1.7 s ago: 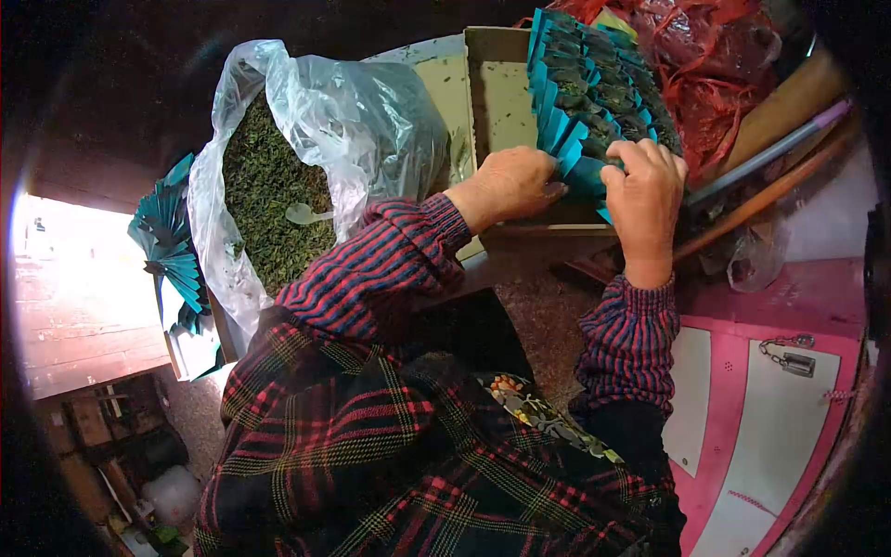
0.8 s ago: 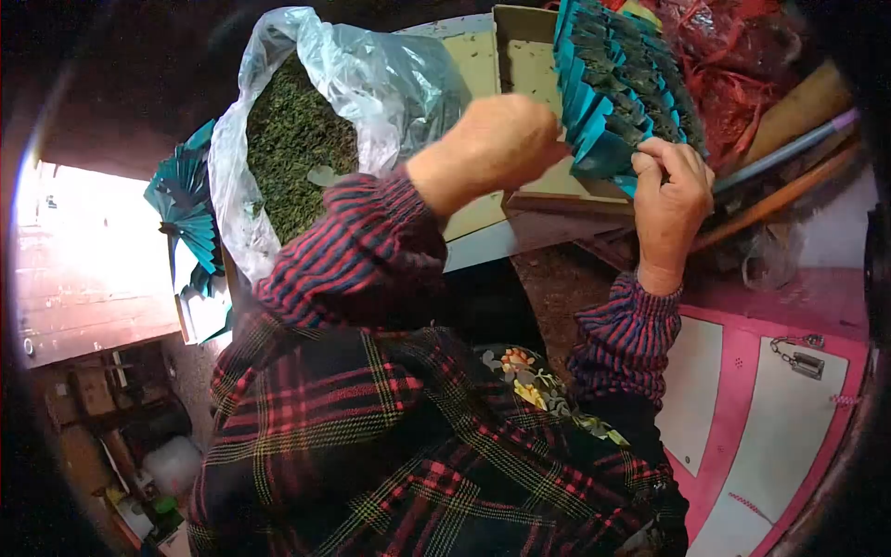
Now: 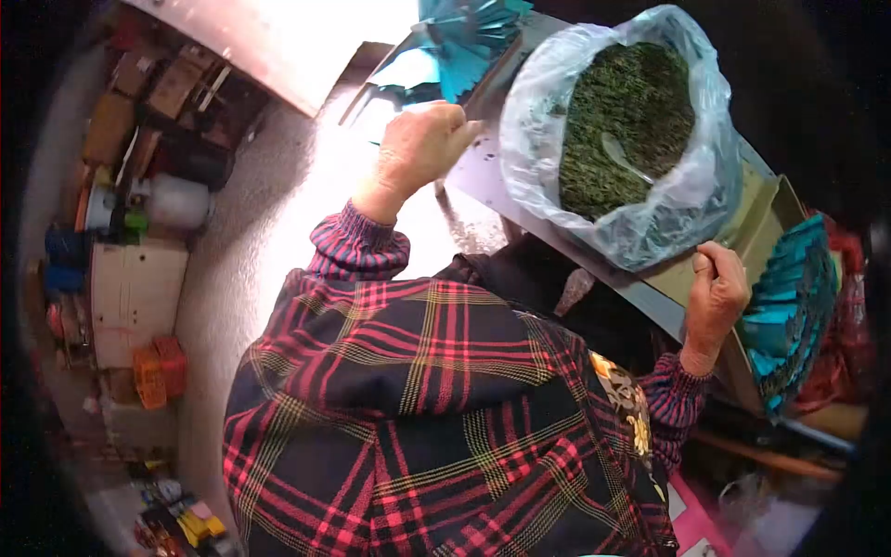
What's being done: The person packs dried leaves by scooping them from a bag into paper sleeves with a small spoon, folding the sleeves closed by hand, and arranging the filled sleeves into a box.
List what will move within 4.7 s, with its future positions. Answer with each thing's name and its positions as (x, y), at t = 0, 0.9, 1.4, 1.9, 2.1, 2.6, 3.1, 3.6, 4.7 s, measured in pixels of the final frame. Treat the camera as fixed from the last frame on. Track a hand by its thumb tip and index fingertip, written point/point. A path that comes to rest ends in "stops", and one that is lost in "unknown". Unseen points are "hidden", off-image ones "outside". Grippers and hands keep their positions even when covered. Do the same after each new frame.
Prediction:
teal paper sleeve: hidden (408, 140) (414, 134) (403, 118) (470, 118) (640, 192) (654, 190) (644, 193) (640, 198)
left hand: (482, 129)/(457, 134) (410, 158)/(407, 132) (414, 150)/(415, 123) (406, 142)/(399, 111) (469, 150)/(483, 106) (631, 215)/(645, 178) (653, 201)/(676, 146) (574, 156)/(627, 71) (499, 106)/(583, 43)
right hand: (705, 254)/(705, 250) (658, 227)/(657, 220) (653, 232)/(653, 227) (661, 231)/(659, 226) (661, 220)/(657, 211) (655, 221)/(662, 197) (682, 213)/(683, 203) (677, 214)/(678, 208) (673, 223)/(674, 216)

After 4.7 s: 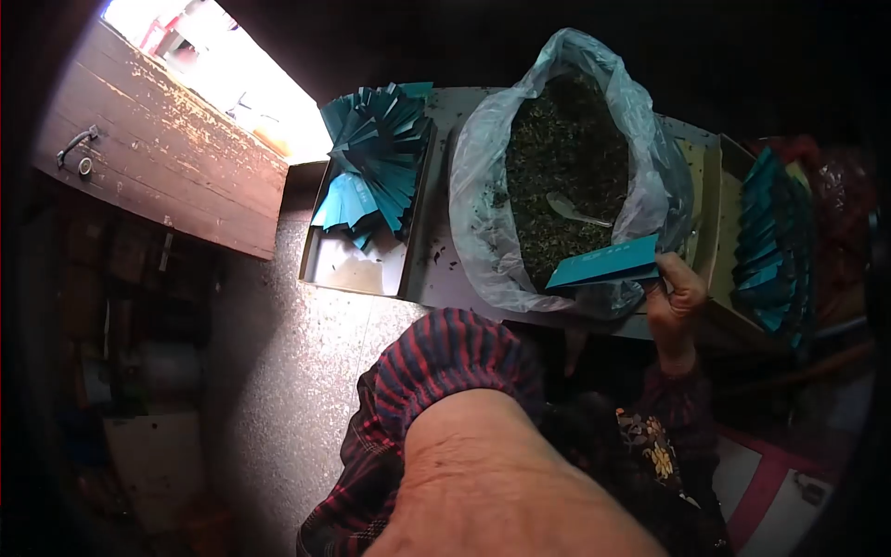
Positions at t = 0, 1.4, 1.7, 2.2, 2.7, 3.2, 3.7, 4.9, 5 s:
teal paper sleeve: (607, 265) (594, 239) (582, 242) (561, 234) (520, 209) (493, 204) (469, 196) stops
small clear plastic spoon: (574, 212) (574, 212) (574, 212) (574, 212) (574, 212) (574, 212) (566, 208) (574, 188) (559, 196)
left hand: (479, 391)/(543, 322) (589, 288)/(586, 219) (575, 290)/(570, 223) (561, 275)/(553, 218) (526, 243)/(517, 197) (495, 238)/(483, 199) (472, 230)/(460, 191) stops
right hand: (644, 269)/(643, 262) (627, 251)/(620, 238) (598, 266)/(590, 246) (588, 249)/(578, 235) (563, 225)/(544, 212) (586, 218)/(575, 207) (594, 212)/(590, 206) (594, 183)/(587, 181) (584, 189)/(575, 188)

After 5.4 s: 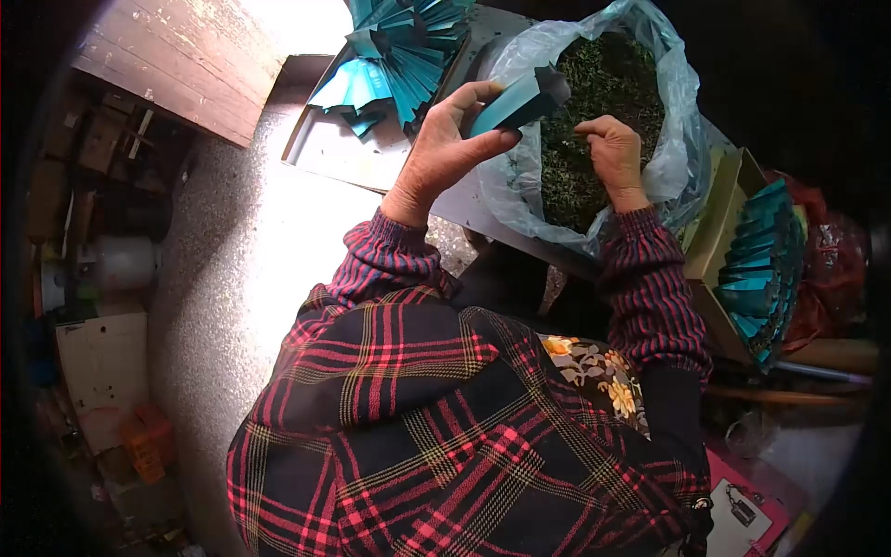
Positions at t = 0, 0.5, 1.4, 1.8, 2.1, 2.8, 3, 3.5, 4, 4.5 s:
teal paper sleeve: (518, 103) (555, 120) (584, 131) (565, 120) (557, 108) (554, 105) (555, 105) (564, 112) (565, 106) (546, 100)
small clear plastic spoon: (574, 134) (618, 126) (632, 112) (640, 103) (623, 131) (579, 130) (593, 119) (638, 101) (620, 93) hidden
left hand: (519, 135)/(504, 92) (555, 157)/(539, 112) (581, 166)/(568, 113) (568, 156)/(547, 103) (564, 149)/(538, 101) (560, 144)/(535, 101) (561, 146)/(536, 102) (568, 149)/(544, 101) (571, 146)/(548, 96) (557, 139)/(529, 97)
right hand: (594, 135)/(578, 127) (651, 137)/(639, 124) (645, 133)/(635, 129) (683, 116)/(669, 105) (641, 126)/(635, 126) (593, 129)/(580, 124) (613, 123)/(601, 115) (675, 116)/(661, 104) (653, 98)/(638, 92) (621, 91)/(619, 96)

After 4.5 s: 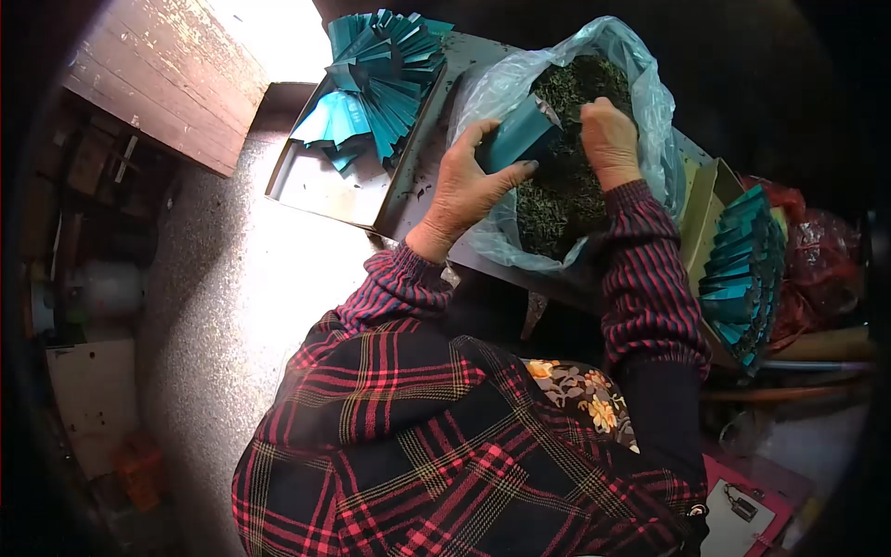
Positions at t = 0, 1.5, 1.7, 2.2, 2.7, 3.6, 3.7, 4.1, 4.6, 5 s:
teal paper sleeve: (519, 132) (552, 135) (551, 134) (536, 129) (528, 123) (533, 133) (541, 135) (533, 133) stops
small clear plastic spoon: hidden (600, 126) (597, 121) (591, 146) (551, 159) (603, 126) (605, 131) (577, 119) (568, 112) (605, 99)
left hand: (530, 171)/(503, 130) (555, 171)/(533, 124) (557, 172)/(534, 126) (545, 165)/(520, 121) (540, 158)/(512, 118) (541, 170)/(514, 121) (545, 171)/(520, 121) (546, 172)/(515, 118) (549, 166)/(519, 112) (546, 168)/(521, 111)
right hand: (593, 115)/(592, 121) (628, 120)/(610, 117) (624, 120)/(607, 117) (610, 141)/(605, 140) (565, 159)/(554, 154) (642, 130)/(627, 120) (641, 131)/(623, 121) (610, 116)/(596, 112) (614, 108)/(596, 103) (646, 112)/(635, 103)

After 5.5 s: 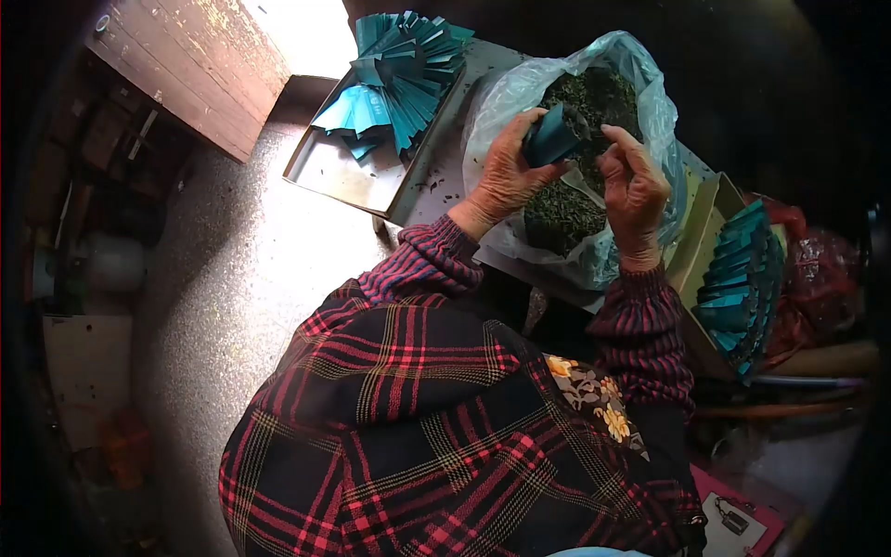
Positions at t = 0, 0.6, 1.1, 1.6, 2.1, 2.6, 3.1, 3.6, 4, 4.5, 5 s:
teal paper sleeve: (551, 136) (589, 132) (594, 129) (598, 146) (596, 147) (591, 151) (599, 159) (603, 164) (620, 154) (619, 154) (602, 160)
left hand: (568, 168)/(547, 115) (578, 170)/(548, 102) (584, 170)/(565, 124) (591, 191)/(579, 111) (582, 173)/(579, 116) (579, 177)/(581, 126) (589, 189)/(593, 140) (588, 199)/(584, 137) (597, 188)/(572, 136) (599, 195)/(581, 128) (597, 180)/(601, 153)
right hand: (606, 154)/(606, 132) (629, 142)/(627, 135) (642, 139)/(638, 132) (630, 156)/(632, 150) (627, 157)/(628, 148) (618, 161)/(621, 155) (628, 179)/(623, 163) (638, 183)/(634, 171) (659, 173)/(657, 164) (646, 169)/(646, 164) (638, 171)/(637, 156)

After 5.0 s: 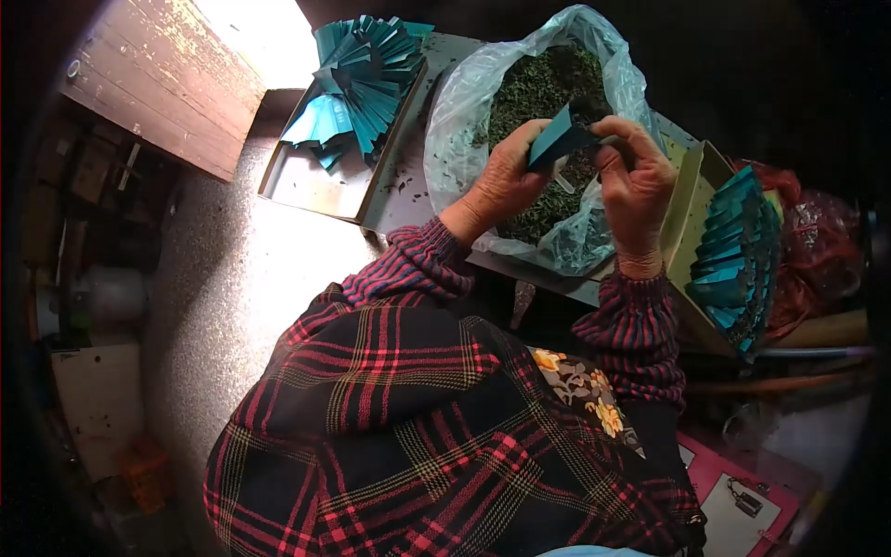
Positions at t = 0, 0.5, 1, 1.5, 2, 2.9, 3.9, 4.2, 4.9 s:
teal paper sleeve: (560, 139) (554, 142) (545, 134) (547, 139) (547, 139) (571, 123) (568, 152) (573, 174) (586, 181)
left hand: (560, 161)/(561, 132) (564, 168)/(565, 145) (556, 161)/(554, 143) (557, 161)/(554, 149) (552, 162)/(554, 140) (556, 165)/(540, 125) (566, 182)/(583, 177) (574, 183)/(598, 188) (548, 138)/(592, 179)
right hand: (598, 146)/(594, 129) (589, 145)/(588, 140) (581, 137)/(578, 129) (578, 144)/(577, 138) (576, 146)/(575, 141) (605, 130)/(606, 131) (614, 156)/(611, 128) (619, 159)/(617, 151) (639, 154)/(635, 157)

